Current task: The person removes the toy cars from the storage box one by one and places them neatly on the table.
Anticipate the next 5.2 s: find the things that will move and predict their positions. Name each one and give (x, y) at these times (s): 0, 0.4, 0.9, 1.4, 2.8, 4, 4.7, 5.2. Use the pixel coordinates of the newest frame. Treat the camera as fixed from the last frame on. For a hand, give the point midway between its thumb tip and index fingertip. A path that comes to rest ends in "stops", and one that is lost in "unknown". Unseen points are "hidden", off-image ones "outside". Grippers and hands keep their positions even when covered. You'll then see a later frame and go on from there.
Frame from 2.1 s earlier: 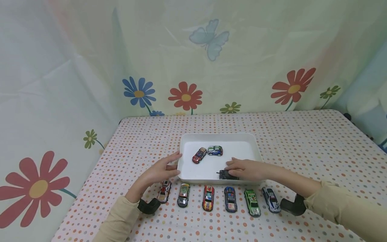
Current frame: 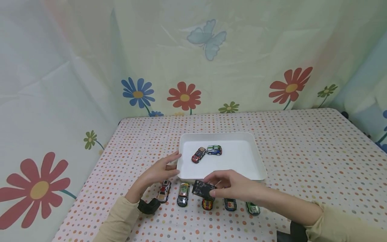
black toy tank: (204, 190) (194, 222) (194, 227) stops
blue, white and green toy car: (215, 150) (215, 150) (215, 150) (215, 150) (215, 150) (212, 153) (221, 166) (227, 211)
right hand: (214, 187) (203, 220) (201, 226) (200, 221) (222, 146) (221, 153) (231, 165) (236, 209)

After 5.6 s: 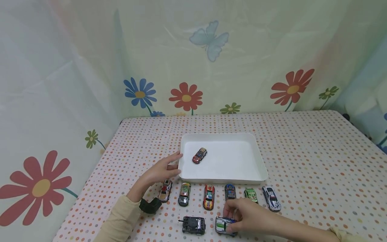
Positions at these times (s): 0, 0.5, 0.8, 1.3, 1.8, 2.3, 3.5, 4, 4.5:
red and dark blue toy car: (200, 155) (200, 155) (200, 155) (200, 155) (200, 155) (200, 156) (203, 157) (216, 156) (242, 176)
right hand: (234, 225) (231, 228) (231, 227) (229, 176) (211, 144) (205, 152) (216, 156) (228, 153) (253, 172)

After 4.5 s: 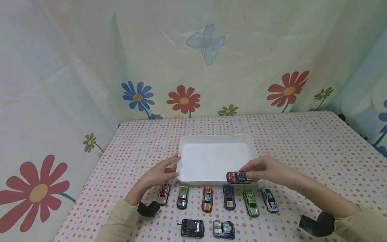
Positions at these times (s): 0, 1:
red and dark blue toy car: (239, 177) (256, 231)
right hand: (250, 173) (269, 228)

